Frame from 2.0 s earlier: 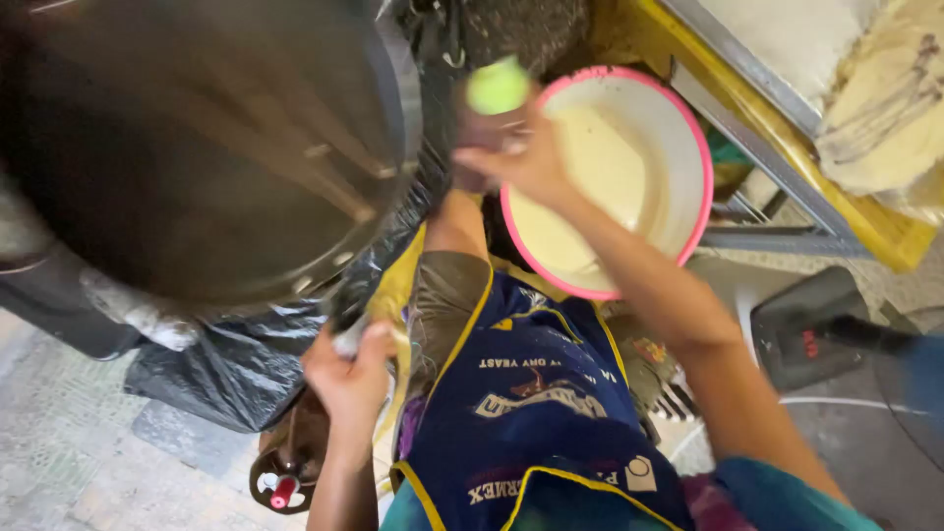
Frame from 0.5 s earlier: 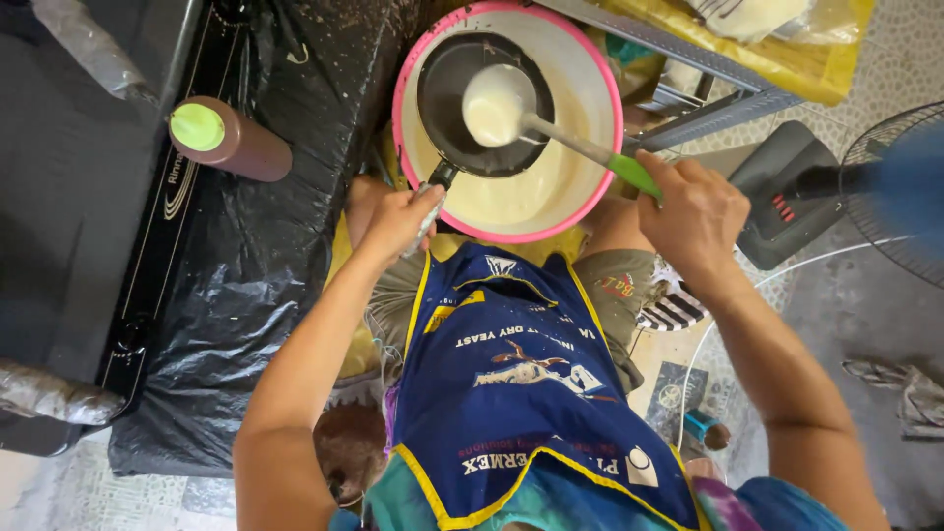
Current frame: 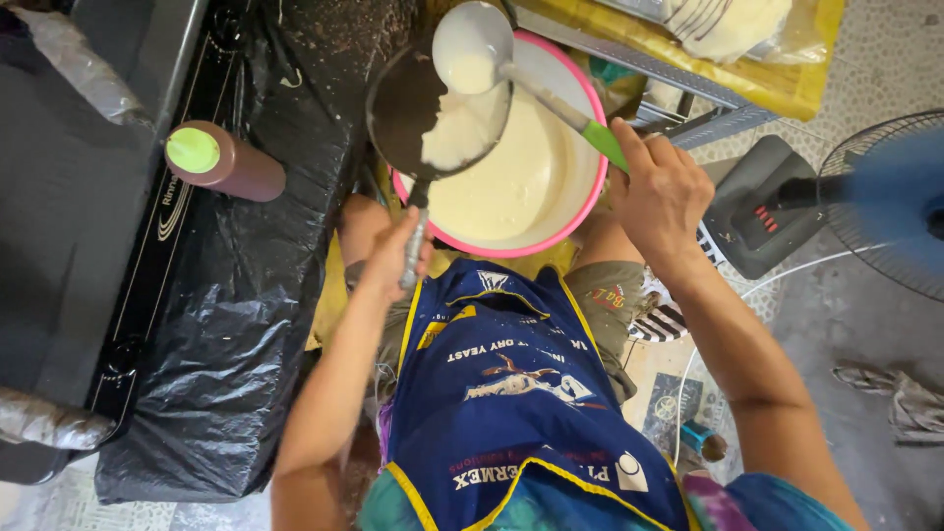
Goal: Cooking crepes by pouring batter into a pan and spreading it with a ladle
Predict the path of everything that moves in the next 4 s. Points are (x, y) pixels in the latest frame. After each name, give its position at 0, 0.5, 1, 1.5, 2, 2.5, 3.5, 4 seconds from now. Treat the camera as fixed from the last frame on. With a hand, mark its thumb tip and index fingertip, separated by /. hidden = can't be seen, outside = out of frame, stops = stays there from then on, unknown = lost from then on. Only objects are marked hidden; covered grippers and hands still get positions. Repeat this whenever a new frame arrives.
ladle with green handle: (543, 97) (553, 145) (589, 128) (609, 126) (597, 121) (573, 190) (564, 234) (564, 234)
black crepe pan with wrapped handle: (438, 106) (506, 99) (534, 142) (538, 138) (517, 134) (501, 137) (478, 137) (206, 81)
black crepe pan with wrapped handle: (81, 66) (81, 66) (81, 66) (81, 66) (81, 66) (81, 66) (81, 66) outside
left hand: (415, 206)/(429, 236) (481, 188)/(488, 221) (486, 238)/(476, 258) (490, 241)/(488, 264) (475, 237)/(473, 260) (431, 236)/(400, 241) (457, 243)/(459, 262) (209, 92)/(241, 133)
right hand: (619, 162)/(616, 122) (631, 213)/(625, 177) (641, 202)/(650, 169) (667, 206)/(678, 173) (652, 189)/(658, 157) (613, 221)/(611, 203) (217, 107)/(262, 117) outside

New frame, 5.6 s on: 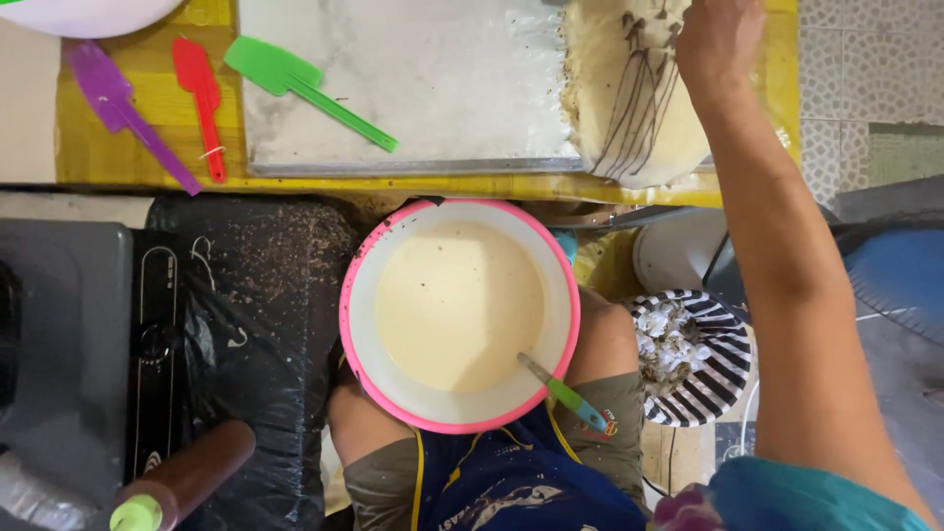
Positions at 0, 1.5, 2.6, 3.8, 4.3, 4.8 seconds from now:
squeeze bottle of chocolate sauce with green cap: (184, 476) (441, 512) hidden (186, 426) stops
ladle with green handle: (558, 388) (558, 388) (558, 388) (558, 388) (565, 353) (525, 386)
black crepe pan with wrapped handle: hidden (387, 443) outside (458, 389) (415, 378) (417, 364)
left hand: (345, 491)/(329, 483) outside outside outside (392, 505)/(362, 521) (393, 461)/(392, 480)
right hand: (711, 12)/(701, 21) outside/(422, 461) (212, 415)/(203, 363) (642, 380)/(663, 384) (615, 371)/(615, 371) (618, 445)/(606, 410)

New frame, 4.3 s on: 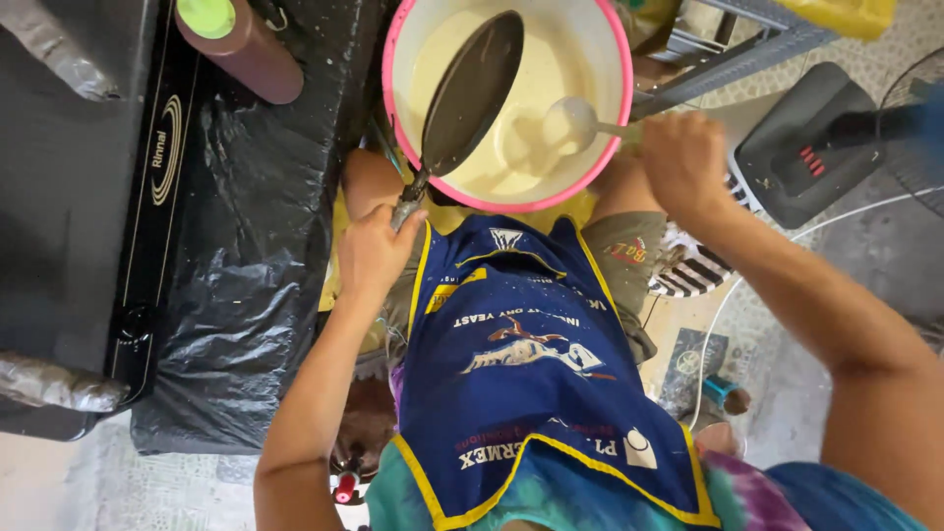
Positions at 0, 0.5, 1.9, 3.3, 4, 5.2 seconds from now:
ladle with green handle: (612, 130) (584, 111) (586, 99) (639, 75) (636, 98) (624, 64)
black crepe pan with wrapped handle: (472, 93) (478, 74) (525, 111) (553, 100) (540, 104) (505, 66)
left hand: (422, 214)/(387, 231) (433, 171)/(425, 197) (488, 187)/(474, 213) (495, 228)/(481, 247) (483, 231)/(475, 246) (463, 209)/(455, 226)
right hand: (663, 139)/(662, 141) (671, 161)/(673, 118) (654, 170)/(659, 131) (718, 177)/(712, 131) (730, 191)/(713, 146) (700, 171)/(687, 140)

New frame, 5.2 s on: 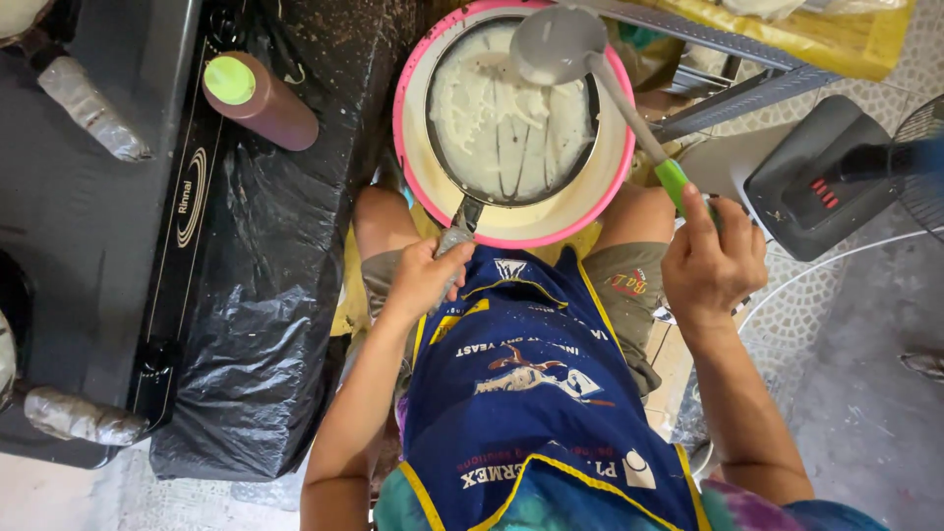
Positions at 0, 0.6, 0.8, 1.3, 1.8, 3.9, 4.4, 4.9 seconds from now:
squeeze bottle of chocolate sauce with green cap: (261, 102) (261, 102) (261, 102) (261, 102) (261, 102) (261, 102) (261, 102) (349, 73)
ladle with green handle: (625, 112) (595, 187) (575, 206) hidden hidden (593, 224) stops
black crepe pan with wrapped handle: (512, 111) (468, 90) (456, 88) (57, 273) outside hidden (84, 447) (84, 447)
black crepe pan with wrapped handle: (74, 413) (74, 413) (74, 413) (74, 413) outside hidden (66, 225) (264, 229)
left hand: (471, 245)/(464, 260) (446, 254)/(438, 259) (461, 262)/(454, 270) (267, 423)/(264, 421) outside/(124, 524) (347, 323)/(319, 299) (359, 331)/(338, 327) (356, 350)/(360, 375)
right hand: (703, 215)/(688, 185) (648, 230)/(636, 206) (616, 239)/(607, 218) (491, 269)/(483, 224) (9, 417)/(24, 410) outside (347, 265)/(350, 249) (313, 112)/(331, 13)

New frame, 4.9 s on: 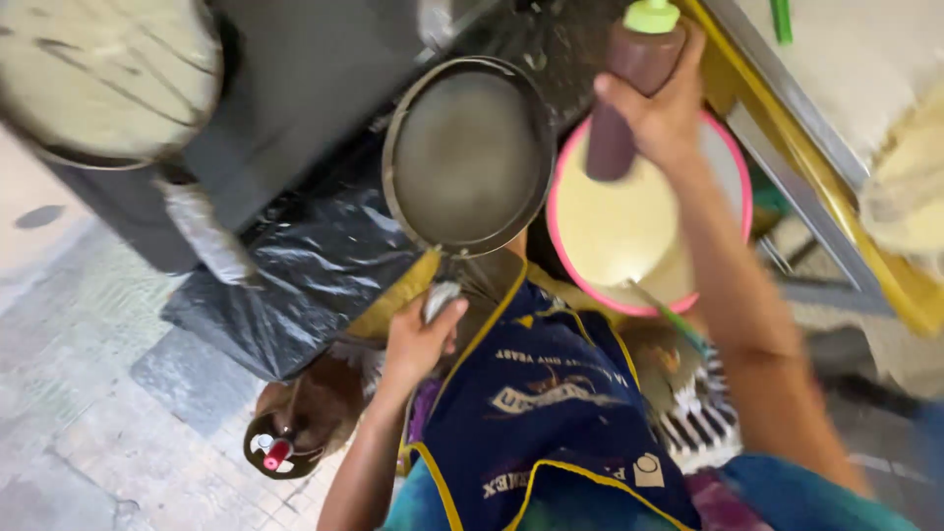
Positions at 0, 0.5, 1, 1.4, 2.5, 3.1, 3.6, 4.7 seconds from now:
squeeze bottle of chocolate sauce with green cap: (631, 89) (724, 322) (728, 204) (463, 102) stops
ladle with green handle: (667, 314) (667, 314) (667, 314) (667, 314) (720, 276) (753, 209) (735, 255) (764, 251)
black crepe pan with wrapped handle: (469, 156) (671, 240) (558, 128) (243, 90) (668, 185) (664, 155) (730, 190) (728, 232)
left hand: (464, 303)/(449, 325) (581, 318)/(566, 327) (499, 289)/(497, 286) (392, 312)/(404, 322) (573, 239)/(549, 248) (574, 220)/(563, 245) (635, 253)/(624, 277) (612, 297)/(599, 309)
right hand: (583, 97)/(659, 39) (691, 332)/(718, 278) (685, 205)/(739, 148) (437, 151)/(499, 58) (769, 338)/(781, 319) (781, 291)/(807, 266) (768, 337)/(790, 311) (772, 326)/(802, 309)

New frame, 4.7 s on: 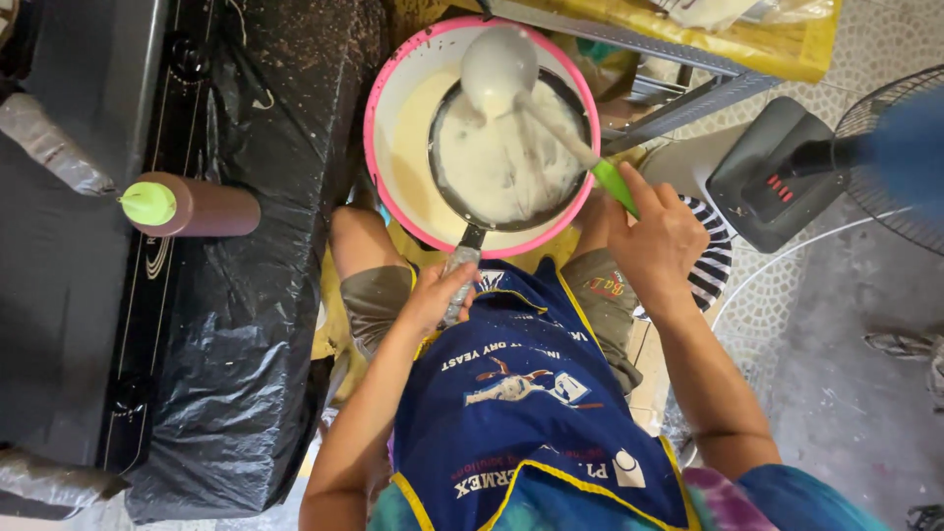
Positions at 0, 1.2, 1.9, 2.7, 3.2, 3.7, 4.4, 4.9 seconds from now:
squeeze bottle of chocolate sauce with green cap: (192, 207) (192, 207) (192, 207) (192, 207) (192, 207) (192, 207) (218, 153) (534, 192)
ladle with green handle: (561, 136) hidden (580, 226) stops
black crepe pan with wrapped handle: (47, 140) (47, 140) outside outside outside outside (102, 301) (487, 190)
black crepe pan with wrapped handle: (509, 148) (407, 134) (226, 96) outside outside outside outside hidden
left hand: (473, 263)/(477, 277) (429, 245)/(422, 256) (271, 107)/(291, 122) (57, 26)/(103, 35) (231, 129)/(292, 112) (495, 124)/(438, 70) (281, 401)/(288, 428) (466, 300)/(458, 320)
right hand: (614, 200)/(624, 169) (499, 213)/(507, 176) outside outside outside outside (219, 198)/(232, 155) (541, 232)/(546, 172)

